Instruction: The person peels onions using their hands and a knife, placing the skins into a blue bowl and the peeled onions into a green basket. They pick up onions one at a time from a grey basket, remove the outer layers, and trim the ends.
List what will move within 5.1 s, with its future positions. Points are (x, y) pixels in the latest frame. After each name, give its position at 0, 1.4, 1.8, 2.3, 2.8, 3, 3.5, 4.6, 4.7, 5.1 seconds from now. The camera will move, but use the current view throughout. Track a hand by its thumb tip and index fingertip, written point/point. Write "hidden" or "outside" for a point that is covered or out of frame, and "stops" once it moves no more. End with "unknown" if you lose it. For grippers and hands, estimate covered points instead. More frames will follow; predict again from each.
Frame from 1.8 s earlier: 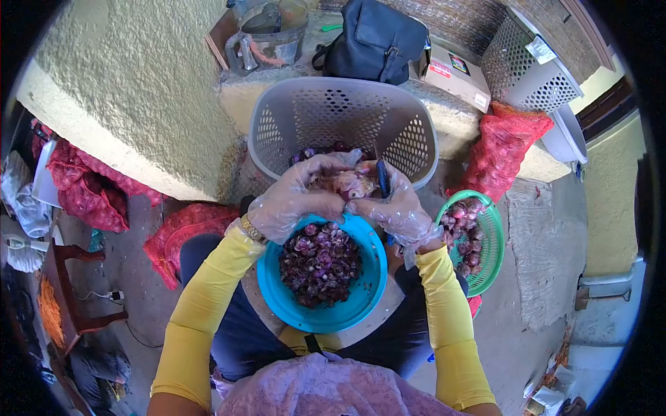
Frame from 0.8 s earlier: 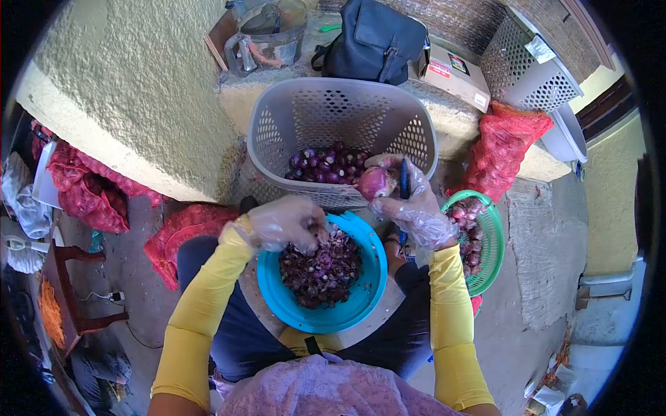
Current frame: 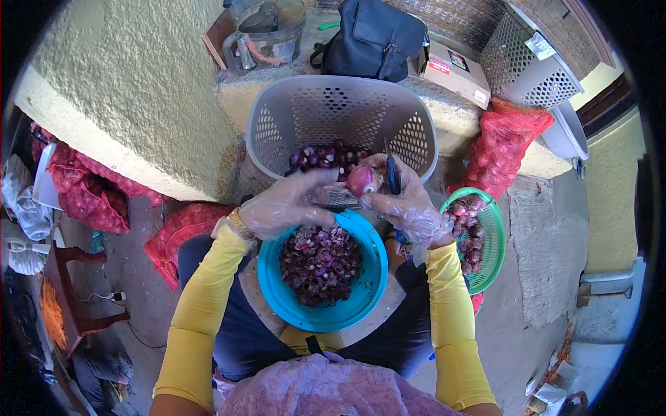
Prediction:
red onion: (362, 181) (343, 179) (348, 181) (351, 189) (351, 191) (350, 190) (341, 186) stops
knife with dark blue handle: (391, 170) (377, 169) (374, 168) (374, 170) (370, 173) (368, 172) (357, 168) stops
left hand: (327, 223)/(340, 181) (342, 192)/(353, 162) (339, 191)/(347, 170) (322, 186)/(327, 186) (341, 222)/(349, 180) (341, 210)/(349, 173) (336, 202)/(343, 170) (324, 186)/(323, 182) stops
right hand: (363, 199)/(363, 165) (349, 196)/(352, 165) (345, 194)/(348, 165) (352, 198)/(350, 171) (351, 201)/(349, 177) (351, 198)/(351, 177) (344, 188)/(347, 175) (345, 181)/(348, 185) (341, 188)/(345, 184) (342, 200)/(348, 177)

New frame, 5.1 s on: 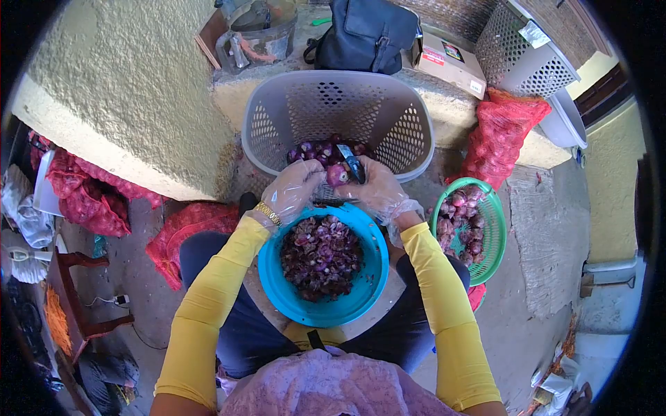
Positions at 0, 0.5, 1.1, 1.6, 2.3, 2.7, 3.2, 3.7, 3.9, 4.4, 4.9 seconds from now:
knife with dark blue handle: (353, 163) (351, 164) (352, 164) (373, 171) (364, 189) (355, 187) (350, 188) (349, 186) (347, 183) (345, 184) (343, 192)
left hand: (322, 178)/(319, 179) (331, 180)/(332, 165) (328, 173)/(331, 163) (324, 170)/(328, 160) (326, 175)/(327, 165) (329, 174)/(327, 166) (331, 175)/(329, 164) (331, 175)/(330, 166) stops
right hand: (338, 193)/(344, 170) (338, 188)/(342, 165) (347, 183)/(344, 168) (376, 194)/(372, 166) (366, 213)/(367, 191) (359, 215)/(362, 194) (352, 223)/(355, 200) (345, 224)/(355, 192) (348, 223)/(359, 189) (342, 220)/(351, 200) (336, 220)/(349, 197)

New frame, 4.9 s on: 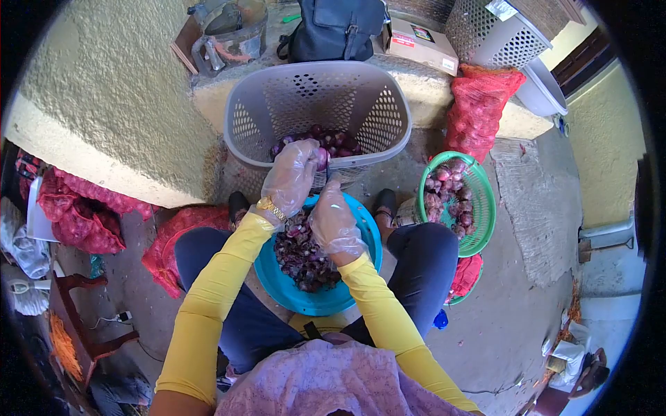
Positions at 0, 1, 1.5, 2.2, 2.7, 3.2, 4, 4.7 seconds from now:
red onion: (321, 159) (317, 162) (309, 159) (312, 157) (308, 155) (307, 153) (308, 156) (309, 159)
left hand: (313, 161)/(316, 149) (303, 165)/(306, 150) (293, 159)/(294, 154) (307, 157)/(306, 149) (315, 158)/(311, 151) (313, 160)/(311, 152) stops
right hand: (322, 202)/(333, 179) (318, 210)/(323, 191) (334, 193)/(336, 180) (332, 182)/(333, 172) (331, 185)/(332, 176) (331, 185)/(335, 173) (327, 192)/(334, 180) (323, 192)/(328, 181)

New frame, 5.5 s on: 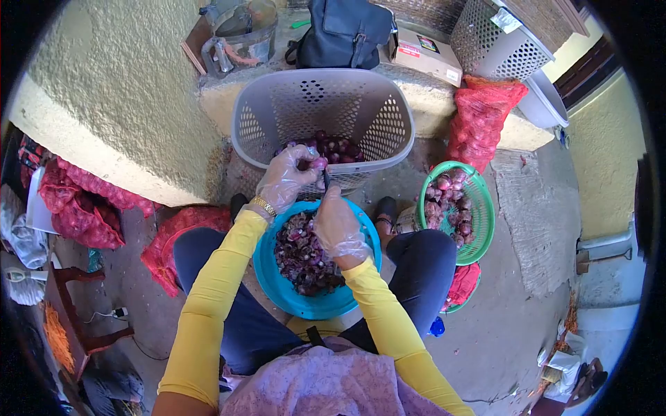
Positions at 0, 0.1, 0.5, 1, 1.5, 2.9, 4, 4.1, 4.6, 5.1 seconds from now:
left hand: (321, 168)/(317, 163) (319, 167)/(316, 161) (322, 169)/(316, 167) (320, 173)/(316, 164) (318, 185)/(322, 162) (319, 180)/(321, 153) (312, 176)/(313, 152) stops
right hand: (325, 202)/(331, 194) (322, 204)/(330, 194) (321, 213)/(328, 202) (320, 214)/(327, 198) (324, 208)/(331, 192) (333, 203)/(338, 188) (327, 212)/(330, 190) (325, 214)/(327, 194) (320, 213)/(325, 194) (313, 207)/(327, 183)

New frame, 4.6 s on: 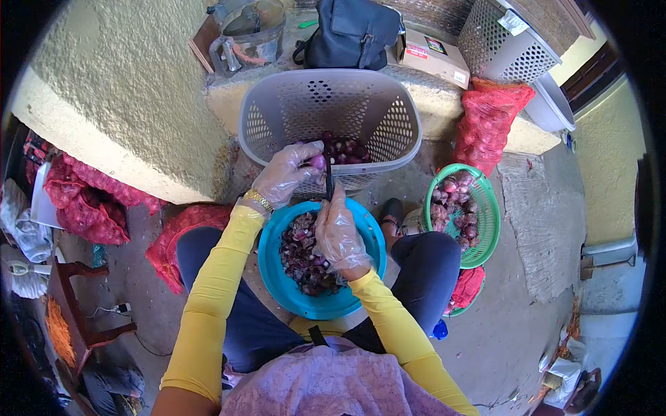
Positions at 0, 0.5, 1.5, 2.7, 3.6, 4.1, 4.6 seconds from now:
red onion: (316, 162) (316, 162) (317, 163) (307, 171) (301, 168) (298, 158) (292, 144)
knife with dark blue handle: (329, 179) (327, 179) (321, 183) (350, 211) (351, 189) (356, 183) (359, 110)
left hand: (317, 173)/(320, 152) (316, 172)/(322, 151) (314, 172)/(322, 148) (312, 177)/(318, 156) (299, 161)/(313, 148) (292, 148)/(311, 136) (278, 126)/(307, 120)
right hand: (326, 213)/(332, 195) (319, 208)/(333, 184) (306, 214)/(334, 181) (337, 230)/(348, 221) (328, 213)/(331, 206) (362, 200)/(347, 201) (368, 130)/(346, 138)

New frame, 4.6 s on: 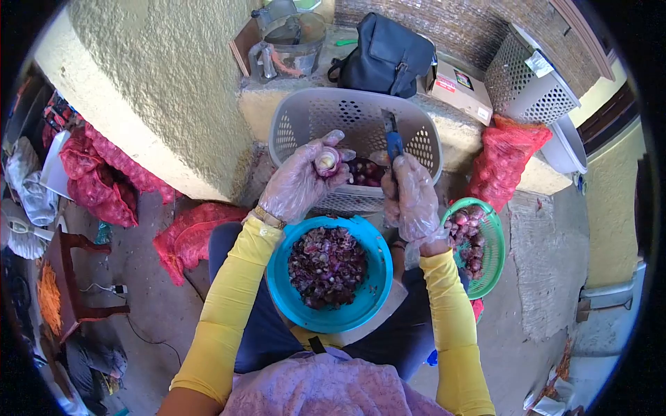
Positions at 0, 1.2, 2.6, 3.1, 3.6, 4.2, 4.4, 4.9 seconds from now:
red onion: (327, 161) (338, 175) (341, 180) (342, 178) (335, 177) stops
knife with dark blue handle: (393, 138) (369, 172) (376, 204) (369, 200) (364, 200) (355, 196) (353, 196) (349, 196)
left hand: (316, 142)/(343, 141) (327, 148)/(348, 165) (346, 190)/(345, 169) (350, 186)/(350, 165) (343, 184)/(339, 170) (340, 184)/(338, 172) (345, 185)/(338, 174) (345, 187)/(340, 173)
right hand: (399, 159)/(378, 163) (354, 182)/(366, 179) (372, 229)/(372, 210) (370, 220)/(375, 205) (363, 221)/(373, 203) (355, 228)/(369, 201) (348, 233)/(365, 200) (340, 237)/(361, 204)

